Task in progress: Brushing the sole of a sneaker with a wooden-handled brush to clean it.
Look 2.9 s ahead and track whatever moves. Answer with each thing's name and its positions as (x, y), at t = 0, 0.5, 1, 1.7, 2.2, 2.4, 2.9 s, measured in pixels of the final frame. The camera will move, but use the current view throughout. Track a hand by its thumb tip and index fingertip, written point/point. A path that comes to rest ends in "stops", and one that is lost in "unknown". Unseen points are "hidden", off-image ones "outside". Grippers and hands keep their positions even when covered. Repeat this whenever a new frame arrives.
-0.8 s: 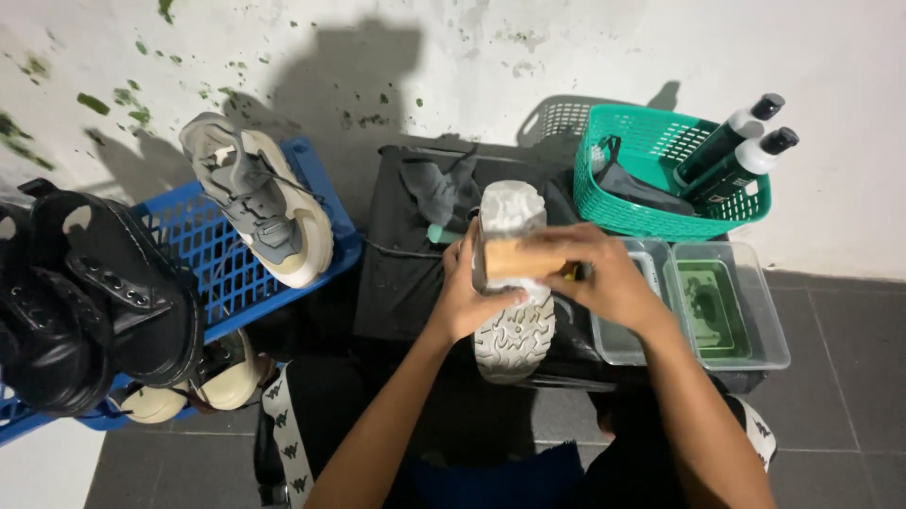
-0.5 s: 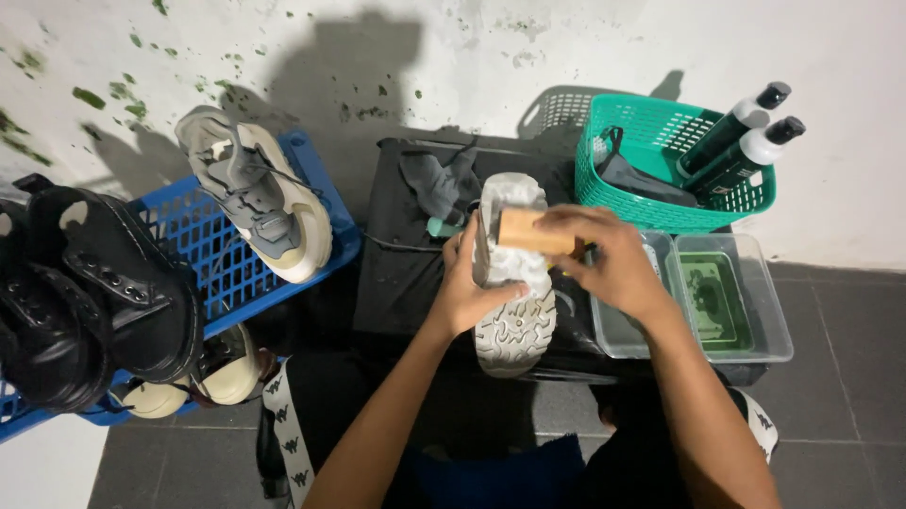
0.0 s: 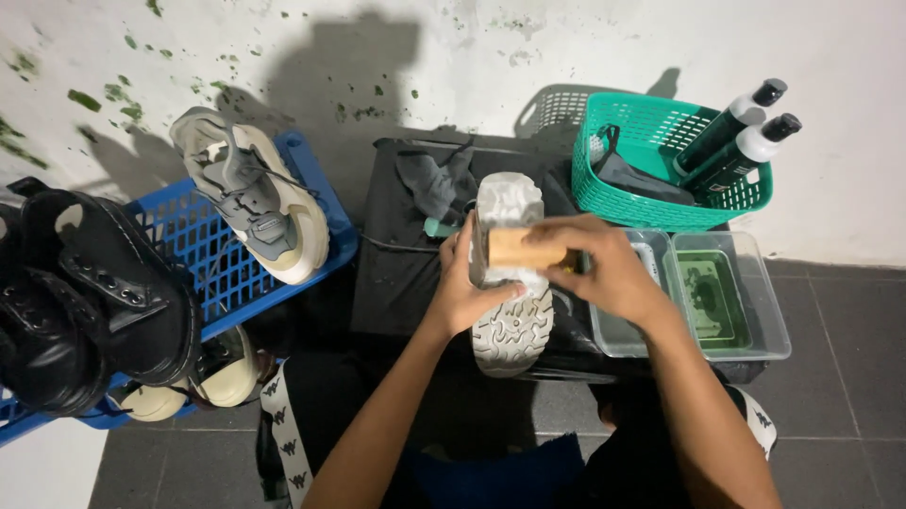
wooden-handled brush: (529, 247) (528, 256) (531, 232) (521, 237) (546, 225) (542, 225) (537, 226)
left hand: (522, 286)/(471, 214) (523, 287)/(470, 214) (524, 288)/(471, 212) (522, 285)/(470, 213) (515, 294)/(472, 206) (510, 299)/(471, 212) (505, 291)/(466, 206)
right hand: (538, 274)/(536, 249) (537, 284)/(536, 254) (531, 260)/(533, 236) (526, 264)/(528, 238) (547, 249)/(547, 222) stops

